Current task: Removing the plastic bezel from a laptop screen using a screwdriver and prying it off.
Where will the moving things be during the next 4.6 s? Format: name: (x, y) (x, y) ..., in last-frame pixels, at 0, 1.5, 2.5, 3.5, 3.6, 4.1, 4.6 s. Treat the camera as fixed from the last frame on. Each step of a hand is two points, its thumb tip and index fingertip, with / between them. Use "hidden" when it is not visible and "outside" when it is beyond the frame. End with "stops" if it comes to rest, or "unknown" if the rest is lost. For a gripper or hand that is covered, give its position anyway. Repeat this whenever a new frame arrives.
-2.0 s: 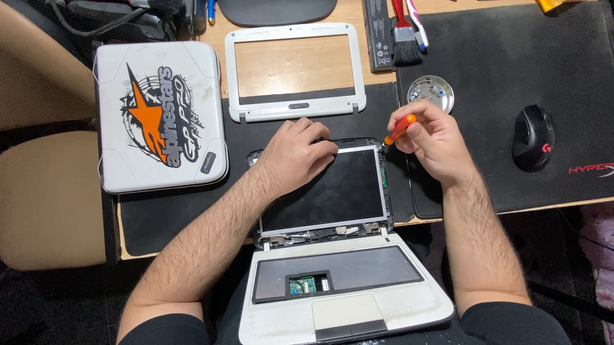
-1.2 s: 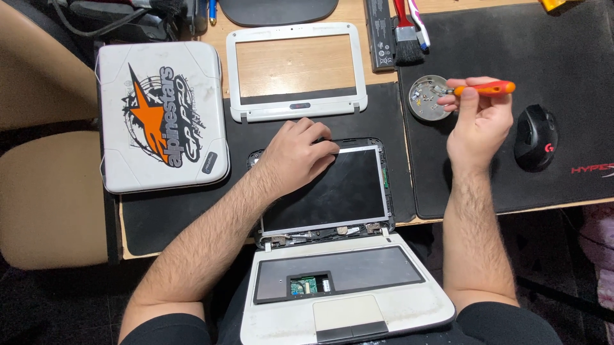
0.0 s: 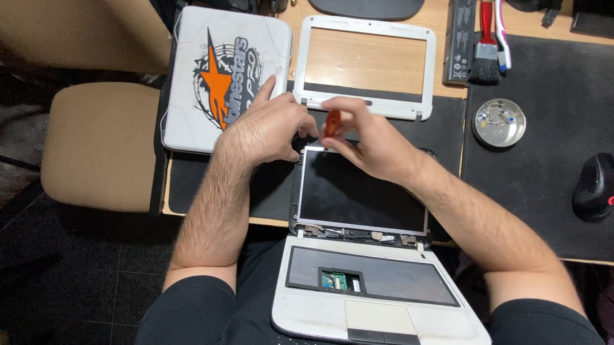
orange and red screwdriver: (331, 126) (322, 127) (316, 135) (328, 127) (328, 127) (324, 131) (323, 132)
left hand: (295, 162)/(306, 138) (302, 147)/(300, 146) (305, 150)/(297, 146) (312, 167)/(310, 143) stops
right hand: (328, 139)/(324, 102) (313, 141)/(318, 115) (321, 125)/(305, 128) (329, 119)/(320, 122) (327, 121)/(318, 125) (317, 130)/(311, 132) (315, 133)/(308, 133)

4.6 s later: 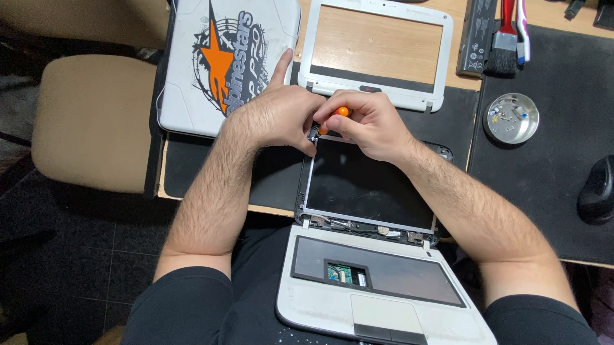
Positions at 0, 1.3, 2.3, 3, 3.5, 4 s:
orange and red screwdriver: (333, 119) (321, 115) (581, 99) (532, 146) (481, 227) (476, 235)
left hand: (320, 156)/(317, 133) (319, 156)/(310, 137) (349, 128)/(348, 124) (360, 141)/(362, 136) (316, 177)/(320, 180) (308, 174)/(312, 175)
right hand: (325, 120)/(317, 119) (315, 124)/(315, 110) (568, 91)/(578, 94) (512, 144)/(520, 139) (457, 225)/(461, 224) (451, 233)/(497, 208)

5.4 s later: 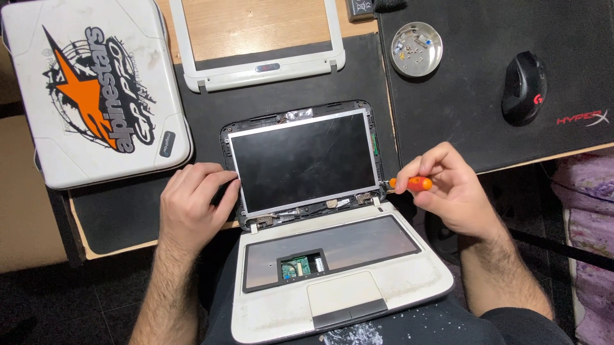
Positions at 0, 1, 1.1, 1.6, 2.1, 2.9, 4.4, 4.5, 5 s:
orange and red screwdriver: (410, 184) (408, 175) (411, 181) (404, 182) (419, 172) (480, 30) (243, 200) (243, 200) (238, 209)
left hand: (235, 177)/(235, 176) (236, 176)/(235, 175) (236, 176)/(235, 175) (235, 177)/(235, 176) (235, 177)/(235, 176) (228, 178)/(227, 177) (240, 225)/(218, 217) stops
right hand: (414, 194)/(419, 172) (435, 169)/(407, 158) (417, 189)/(420, 165) (424, 183)/(405, 172) (427, 174)/(417, 145) (466, 23)/(469, 25) (246, 211)/(227, 204) (244, 210)/(226, 204) (239, 228)/(222, 225)

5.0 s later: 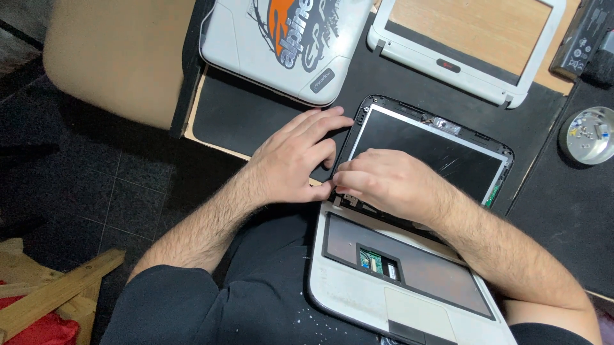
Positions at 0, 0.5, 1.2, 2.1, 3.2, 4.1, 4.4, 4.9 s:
orange and red screwdriver: (354, 175) (359, 186) (360, 186) (358, 173) (398, 151) outside (594, 212) (593, 254)
small white laptop: (401, 222) (401, 222) (401, 222) (401, 222) (401, 222) (401, 222) (401, 222) (404, 237)
black LCD panel with silver edge: (422, 166) (422, 166) (422, 166) (422, 166) (422, 166) (422, 166) (422, 166) (430, 179)
left hand: (330, 181)/(322, 164) (335, 180)/(324, 165) (335, 180)/(324, 163) (333, 180)/(325, 163) (337, 179)/(327, 163) (350, 149)/(349, 147) (362, 164)/(362, 148) (358, 180)/(361, 159)
right hand: (343, 191)/(335, 179) (354, 224)/(353, 178) (365, 191)/(345, 178) (356, 180)/(342, 168) (415, 147)/(392, 140) outside (606, 212)/(552, 210) (610, 257)/(560, 246)

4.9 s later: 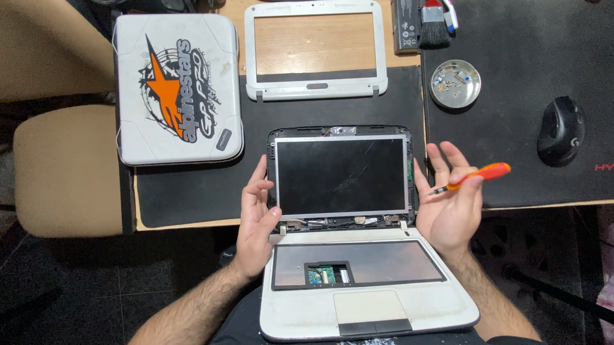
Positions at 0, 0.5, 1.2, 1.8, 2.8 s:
orange and red screwdriver: (474, 178) (492, 158) (486, 136) (445, 104) (497, 130)
small white laptop: (347, 234) (351, 216) (348, 184) stops
black LCD panel with silver edge: (342, 177) (349, 153) (346, 125) (348, 123) (352, 138)
left hand: (276, 206)/(272, 188) (262, 187)/(251, 161) (272, 159)/(252, 116) (297, 116)/(279, 72) (282, 147)/(282, 132)
right hand: (483, 175)/(453, 183) (504, 157)/(469, 160) (494, 138)/(463, 136) (430, 108)/(421, 120) (473, 142)/(451, 146)

